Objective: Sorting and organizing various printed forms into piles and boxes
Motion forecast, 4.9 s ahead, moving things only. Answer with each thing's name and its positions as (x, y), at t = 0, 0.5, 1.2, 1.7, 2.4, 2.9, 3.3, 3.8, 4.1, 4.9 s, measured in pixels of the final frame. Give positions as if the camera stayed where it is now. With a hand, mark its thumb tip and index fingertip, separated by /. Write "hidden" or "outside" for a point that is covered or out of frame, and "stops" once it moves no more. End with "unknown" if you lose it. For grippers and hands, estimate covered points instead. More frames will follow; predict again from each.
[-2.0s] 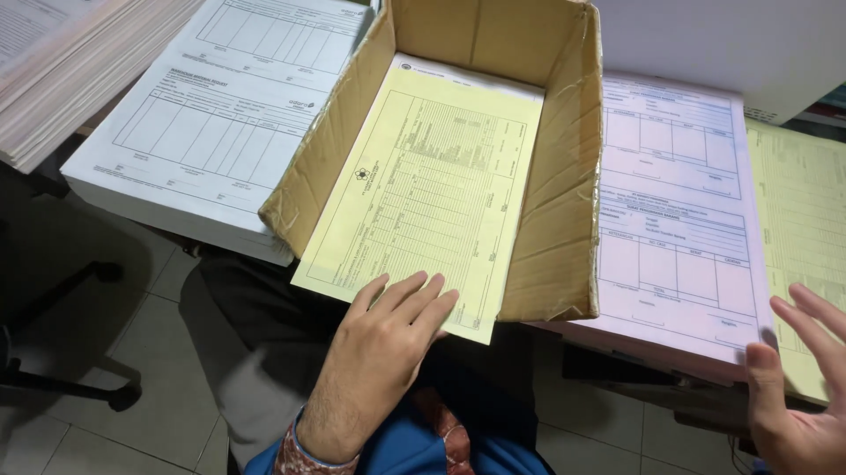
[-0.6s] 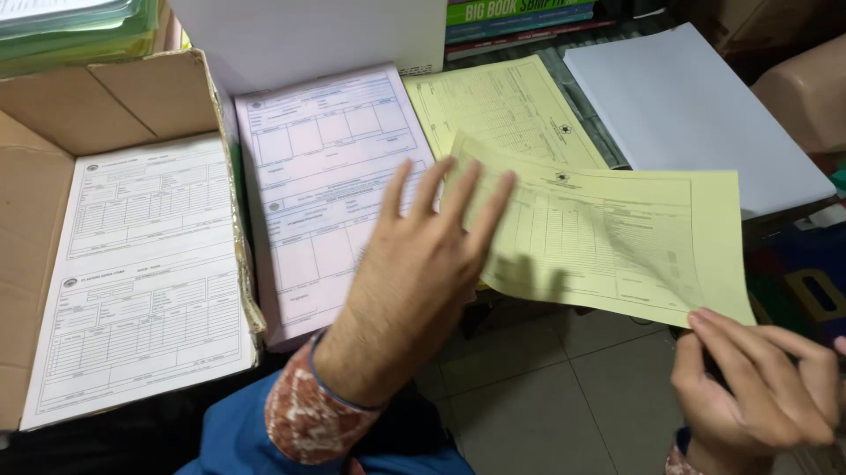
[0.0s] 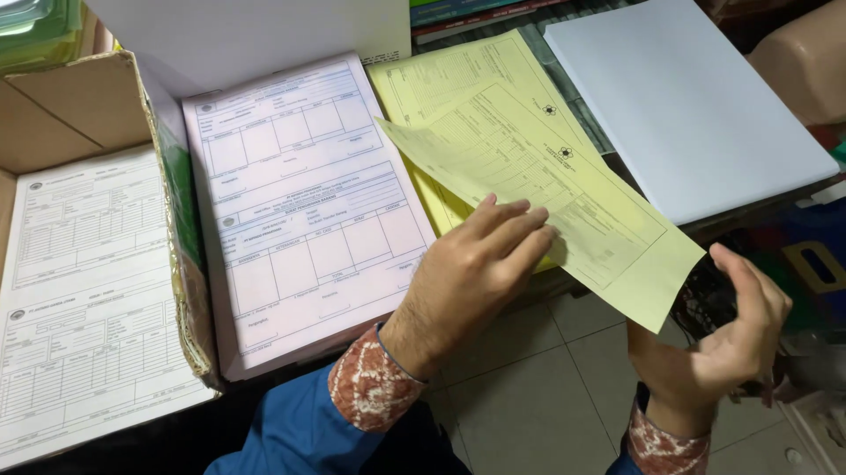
yellow printed form with emblem: (545, 195) (528, 144) (508, 163) (499, 163) stops
left hand: (542, 250)/(548, 227) (548, 298)/(540, 243) (478, 284)/(485, 313) (462, 270)/(471, 294) (459, 279)/(469, 298) (463, 279)/(473, 296) (467, 281)/(479, 283) (468, 273)/(474, 286) (462, 274)/(472, 294) (486, 276)/(488, 279)
right hand: (631, 291)/(712, 260) (611, 232)/(582, 217) (628, 250)/(641, 202) (614, 252)/(638, 208) (617, 253)/(640, 220) (623, 247)/(647, 223) (637, 244)/(665, 220) (634, 251)/(661, 227) (633, 251)/(644, 231) (531, 41)/(500, 28)

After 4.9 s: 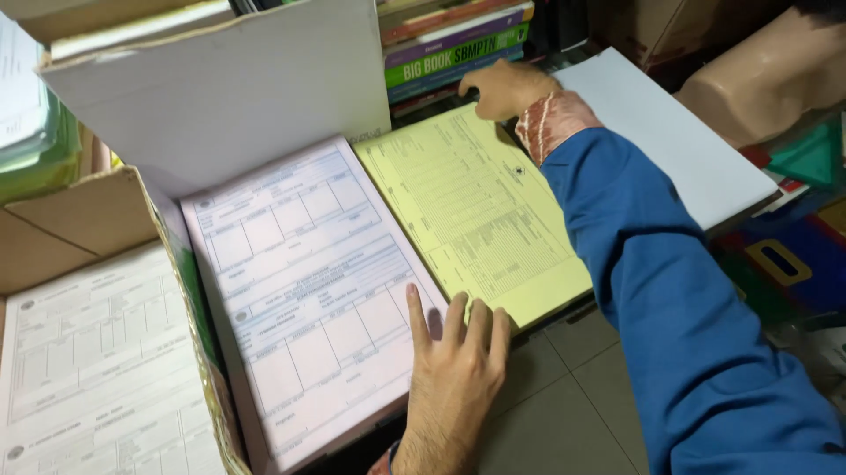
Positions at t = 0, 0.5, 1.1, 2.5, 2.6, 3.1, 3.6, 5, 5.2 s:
white printed form with two tables: (103, 402) (103, 402) (103, 402) (169, 418) (155, 400) outside outside outside outside
left hand: (490, 318)/(492, 322) (477, 324)/(479, 325) (461, 367)/(467, 372) outside outside outside unknown
right hand: (490, 102)/(461, 94) (481, 108)/(464, 111) (469, 95)/(461, 62) (90, 345)/(51, 356) (40, 321)/(20, 330) outside outside outside outside

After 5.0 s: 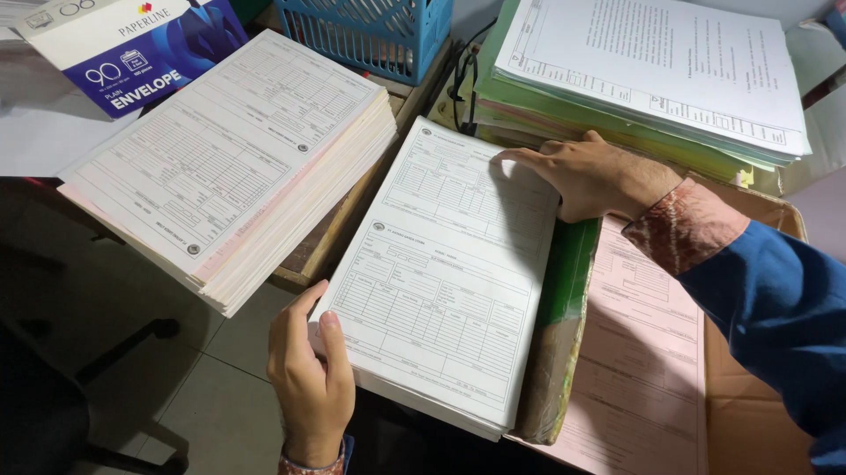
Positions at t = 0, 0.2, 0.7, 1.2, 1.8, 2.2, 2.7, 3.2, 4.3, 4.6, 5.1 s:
white printed form with two tables: (443, 264) (440, 265) (434, 259) (428, 250) stops
pink printed form: (634, 350) (634, 350) (634, 350) (634, 350) (622, 330) (628, 326) (803, 397) outside outside outside outside
left hand: (325, 315)/(322, 288) (319, 317)/(319, 286) (509, 407)/(496, 355) outside (639, 464)/(626, 378) (601, 441)/(620, 382) outside/(748, 474) outside outside outside outside
right hand: (570, 202)/(499, 158) (574, 205)/(500, 156) (567, 198)/(505, 154) (596, 155)/(531, 99) (812, 377)/(771, 312) (807, 397)/(763, 337) outside outside outside outside outside

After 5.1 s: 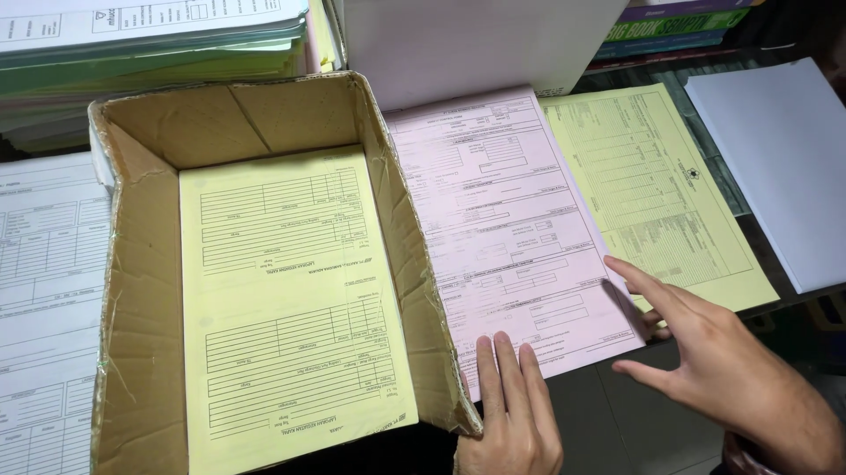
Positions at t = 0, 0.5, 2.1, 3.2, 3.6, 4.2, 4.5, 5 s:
pink printed form: (505, 235) (509, 211) stops
yellow printed form with two tables: (293, 301) (293, 301) (472, 313) (770, 256) (687, 228) (678, 208) (670, 203) (670, 200)
left hand: (528, 382)/(525, 349) outside/(500, 471) outside/(412, 452) (647, 339)/(650, 324) (655, 329)/(644, 283) (668, 366)/(677, 298) (663, 376)/(681, 282) (649, 342)/(659, 287)
right hand: (621, 376)/(608, 259) (626, 371)/(611, 258) (626, 255)/(638, 233) (759, 351)/(761, 307) (734, 332)/(718, 310) (720, 351)/(808, 273) (726, 334)/(815, 270) (743, 323)/(811, 278)

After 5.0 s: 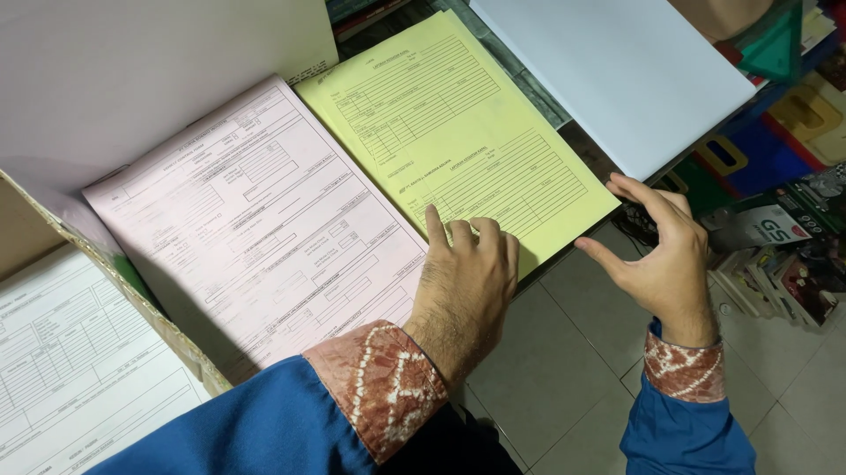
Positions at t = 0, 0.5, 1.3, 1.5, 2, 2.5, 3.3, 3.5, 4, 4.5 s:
yellow printed form with two tables: (456, 148) (449, 148) (442, 156) (443, 157) (432, 168) stops
left hand: (504, 298)/(489, 240) (502, 287)/(485, 244) (512, 277)/(490, 238) (507, 283)/(491, 237) (504, 292)/(488, 254) (511, 357)/(487, 253) outside outside outside outside
right hand: (578, 244)/(617, 176) (595, 216)/(608, 172) (420, 13)/(420, 22) (424, 17)/(423, 35) (461, 92)/(456, 80) (516, 230)/(525, 237) (466, 329)/(456, 272) (465, 340)/(455, 274) (472, 332)/(451, 265) (468, 324)/(443, 265)

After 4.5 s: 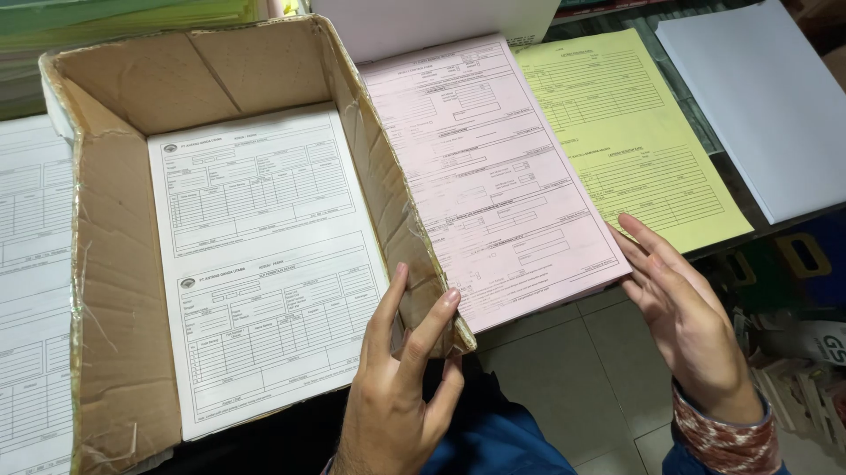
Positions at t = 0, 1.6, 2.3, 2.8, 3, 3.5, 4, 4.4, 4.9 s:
white printed form with two tables: (271, 261) (282, 256) (251, 294) (33, 331) outside outside (43, 310) (66, 303) (100, 285)
left hand: (454, 355)/(451, 296) (374, 348)/(279, 299) (238, 382)/(261, 378) outside outside outside outside outside outside/(37, 427)
right hand: (654, 255)/(620, 214) (460, 246)/(434, 147) (374, 245)/(293, 238) (254, 371)/(134, 300) (106, 368)/outside (13, 342)/(14, 295) (126, 189)/outside (129, 147)/outside (121, 142)/outside

